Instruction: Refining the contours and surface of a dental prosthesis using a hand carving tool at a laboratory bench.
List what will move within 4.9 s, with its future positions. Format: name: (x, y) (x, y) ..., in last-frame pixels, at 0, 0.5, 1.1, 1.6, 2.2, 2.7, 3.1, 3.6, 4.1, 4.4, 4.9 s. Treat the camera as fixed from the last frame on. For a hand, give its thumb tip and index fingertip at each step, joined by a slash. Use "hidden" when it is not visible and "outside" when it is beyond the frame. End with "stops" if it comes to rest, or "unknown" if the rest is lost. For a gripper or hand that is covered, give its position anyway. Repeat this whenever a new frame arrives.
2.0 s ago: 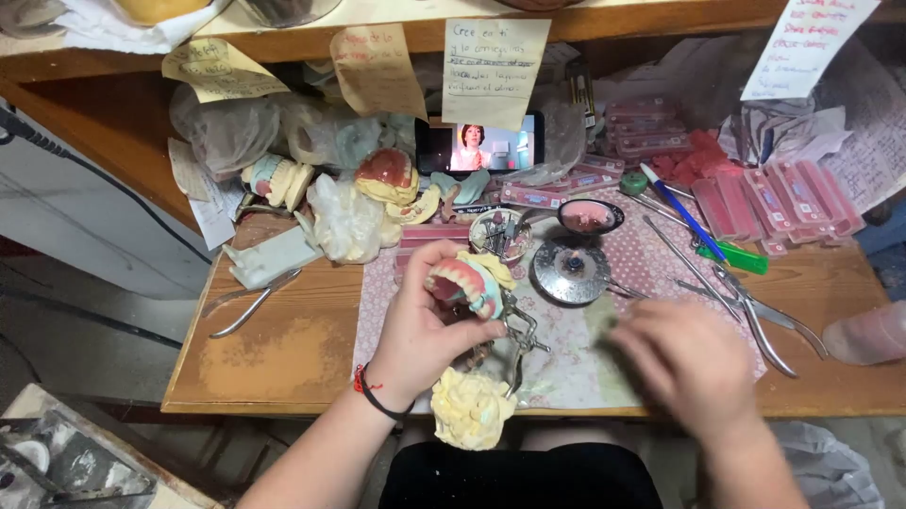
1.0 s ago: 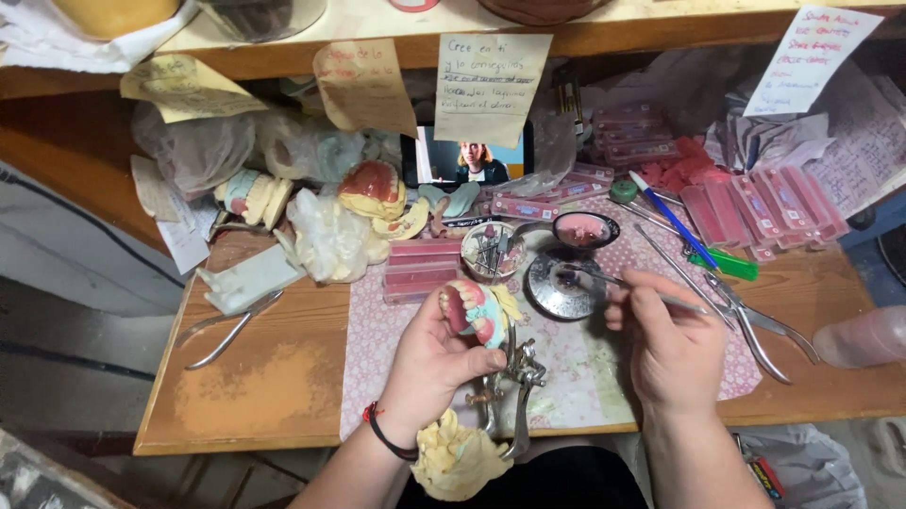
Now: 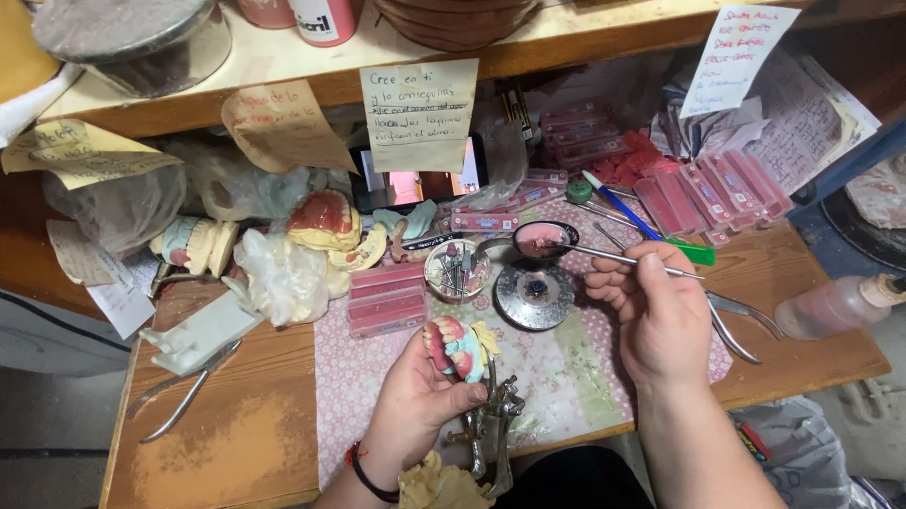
yellow plaster cast on metal articulator frame: (442, 486) (442, 489) (434, 498) (410, 506) outside (412, 502) (429, 499) (432, 503) stops
metal wax carving tool: (630, 262) (636, 281) (603, 301) (533, 353) (531, 355) (613, 285) (613, 288) (612, 295) (545, 376) (544, 377) (546, 384)
left hand: (484, 389)/(464, 334) (483, 386)/(461, 330) (482, 393)/(468, 329) (465, 404)/(474, 323) (464, 410)/(472, 326) (470, 398)/(456, 359) (478, 400)/(467, 326) (475, 399)/(469, 331) stops
right hand: (649, 255)/(632, 254) (645, 270)/(627, 272) (620, 292)/(603, 297) (564, 345)/(548, 343) (564, 354)/(550, 346) (625, 274)/(614, 278) (631, 277)/(619, 283) (635, 286)/(620, 290) (580, 377)/(562, 371) (577, 382)/(562, 371) (573, 390)/(560, 373)

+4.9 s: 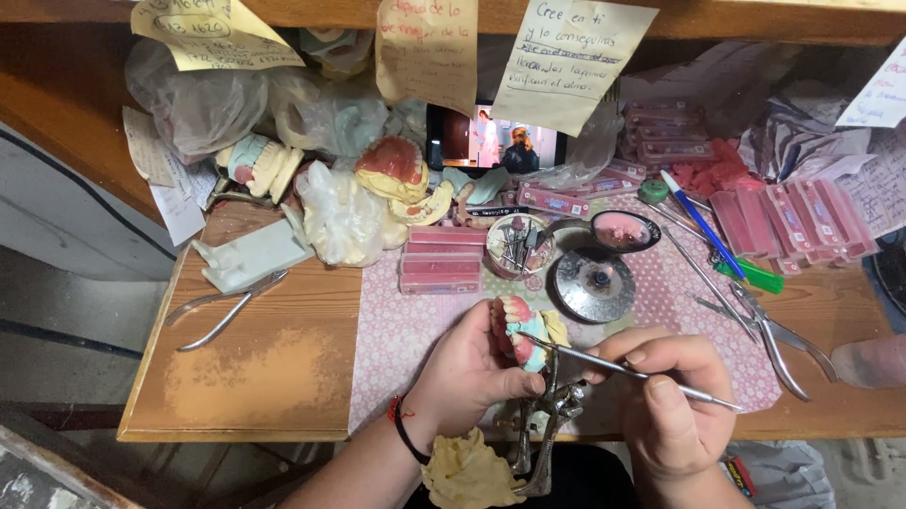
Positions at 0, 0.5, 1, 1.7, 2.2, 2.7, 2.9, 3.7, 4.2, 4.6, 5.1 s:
metal wax carving tool: (630, 372) (635, 374) (643, 383) (634, 406) (711, 380) (720, 273) (715, 272) (691, 285) (635, 346) (644, 357) (653, 404)
left hand: (539, 380)/(532, 310) (541, 379)/(532, 309) (541, 381)/(533, 313) (540, 380)/(525, 323) (538, 375)/(526, 311) (535, 374)/(514, 330) (537, 377)/(521, 316) (542, 376)/(530, 309) (546, 375)/(537, 314) stops
right hand: (655, 383)/(638, 365) (657, 384)/(642, 364) (657, 392)/(648, 371) (655, 432)/(631, 395) (732, 380)/(701, 370) (752, 267)/(717, 266) (745, 265)/(714, 263) (723, 277)/(699, 279) (681, 342)/(649, 342) (679, 358)/(654, 351) (668, 418)/(648, 399)

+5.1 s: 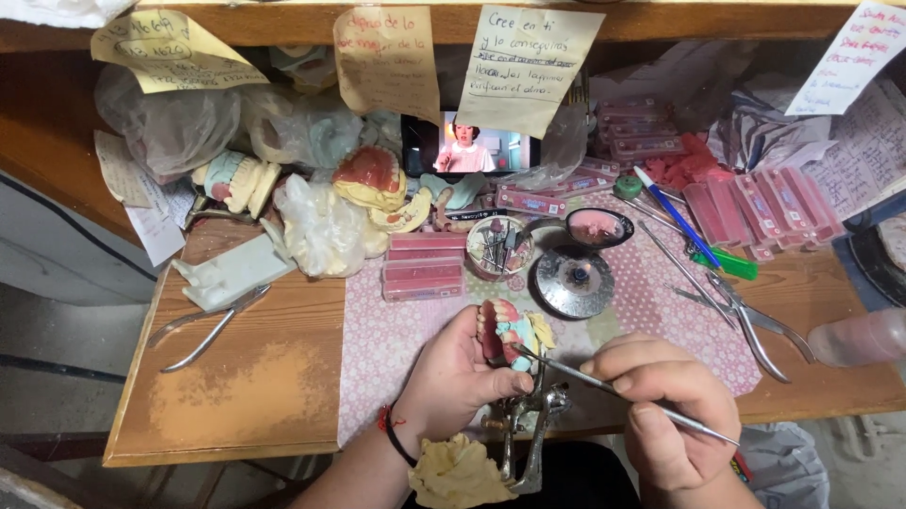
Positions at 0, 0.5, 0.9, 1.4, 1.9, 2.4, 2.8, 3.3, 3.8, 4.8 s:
metal wax carving tool: (627, 396) (626, 380) (629, 385) (627, 395) (624, 399) (624, 400) (712, 265) (690, 258) (668, 277) (621, 364)
right hand: (642, 408)/(623, 392) (653, 392)/(631, 378) (656, 398)/(630, 385) (651, 409)/(617, 390) (648, 416)/(613, 393) (640, 415)/(608, 392) (730, 254)/(704, 254) (718, 250)/(690, 250) (697, 266)/(674, 270) (649, 374)/(623, 361)

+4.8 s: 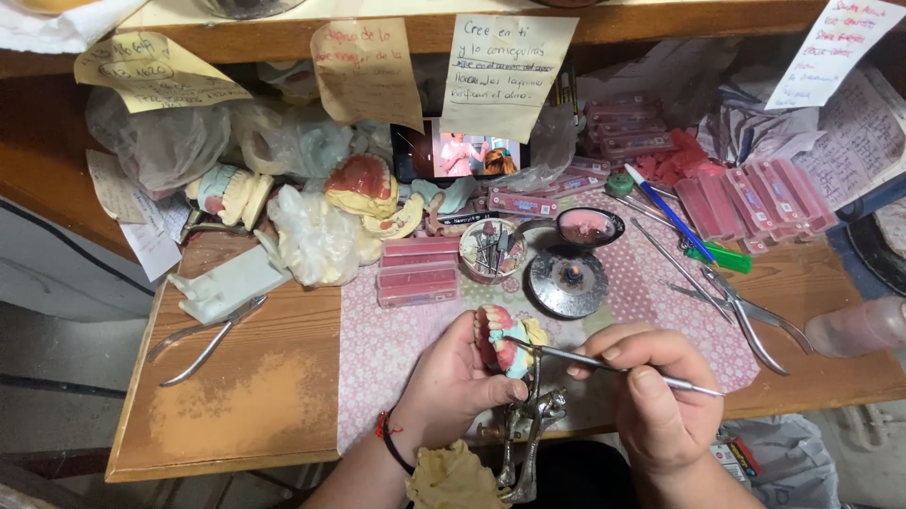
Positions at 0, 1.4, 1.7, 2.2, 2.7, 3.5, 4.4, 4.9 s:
metal wax carving tool: (612, 366) (608, 414) (596, 428) (604, 428) (593, 435) (610, 428) (712, 272) (651, 310)
right hand: (639, 375)/(614, 362) (631, 436)/(600, 406) (615, 456)/(586, 425) (620, 448)/(591, 416) (608, 461)/(579, 433) (624, 449)/(591, 419) (730, 271)/(700, 267) (655, 317)/(647, 307)

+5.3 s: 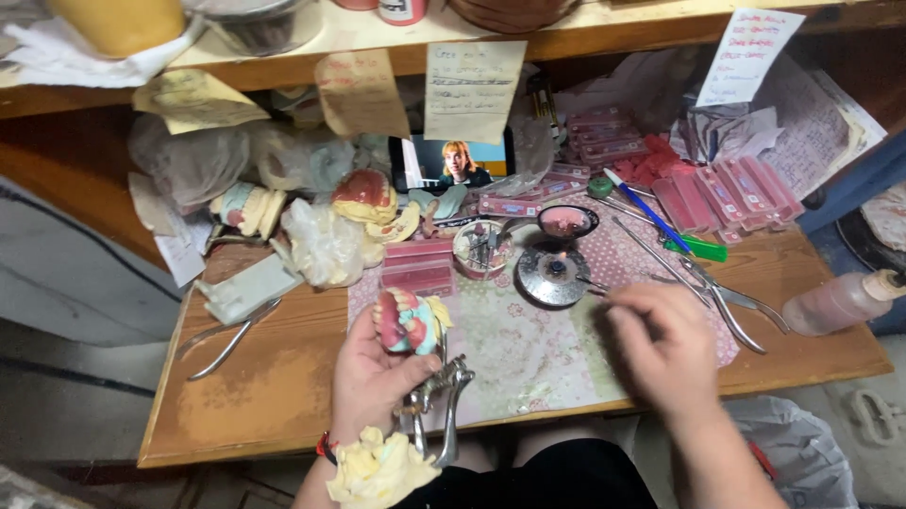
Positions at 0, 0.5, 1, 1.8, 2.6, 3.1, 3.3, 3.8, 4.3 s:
upper denture model with pink wax on blue cast: (406, 321) (348, 336) (350, 357) (310, 373) (115, 423) (376, 343) (428, 335) (475, 329) (478, 366)
yellow plaster cast on metal articulator frame: (379, 469) (451, 422) (454, 402) (458, 407) (279, 366) stops
left hand: (441, 363)/(411, 307) (394, 348)/(320, 314) (380, 362)/(328, 322) (373, 369)/(315, 331) (188, 441)/(103, 385) (401, 378)/(376, 312) (447, 375)/(431, 308) (487, 377)/(483, 308) (468, 417)/(457, 335)
right hand: (614, 308)/(611, 304) (442, 329)/(418, 342) (428, 302)/(435, 348) (414, 311)/(420, 368) (297, 332)/(293, 332) (461, 370)/(437, 340) (503, 374)/(486, 362) (546, 378)/(540, 375) (553, 354)/(542, 353)

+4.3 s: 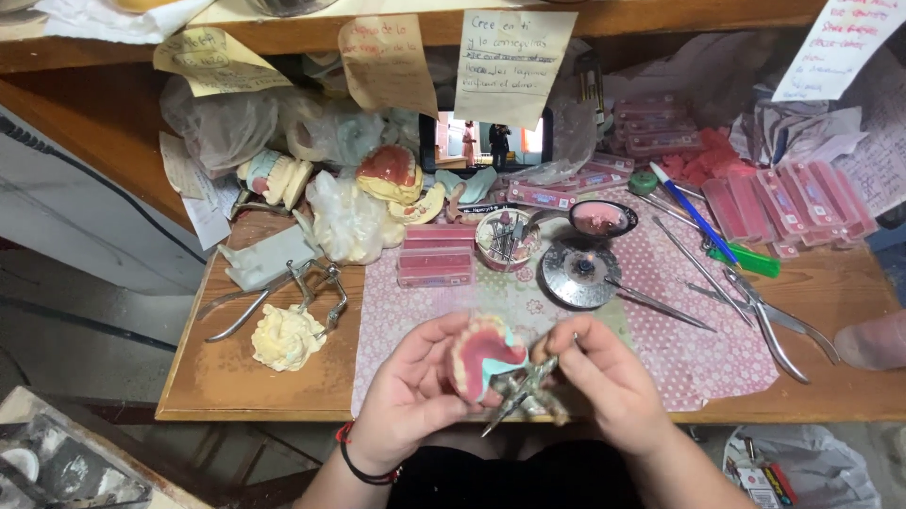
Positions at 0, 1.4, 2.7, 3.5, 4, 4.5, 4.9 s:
upper denture model with pink wax on blue cast: (484, 358) (529, 397) (490, 278) (474, 261) stops
metal wax carving tool: (661, 305) (602, 267) (652, 273) (665, 285) stops
round metal alcohol burner: (579, 273) (579, 273) (588, 253) stops
left hand: (467, 410)/(466, 323) (538, 412)/(543, 362) (505, 304)/(503, 253) (495, 282)/(486, 229) (495, 283)/(488, 232) (490, 286)/(486, 231) (488, 287)/(487, 232)
right hand: (565, 354)/(555, 351) (609, 273)/(610, 261) (604, 287)/(644, 278) (691, 304)/(668, 286) (684, 292)/(679, 273) (669, 159)/(677, 158) (693, 139)/(682, 141)

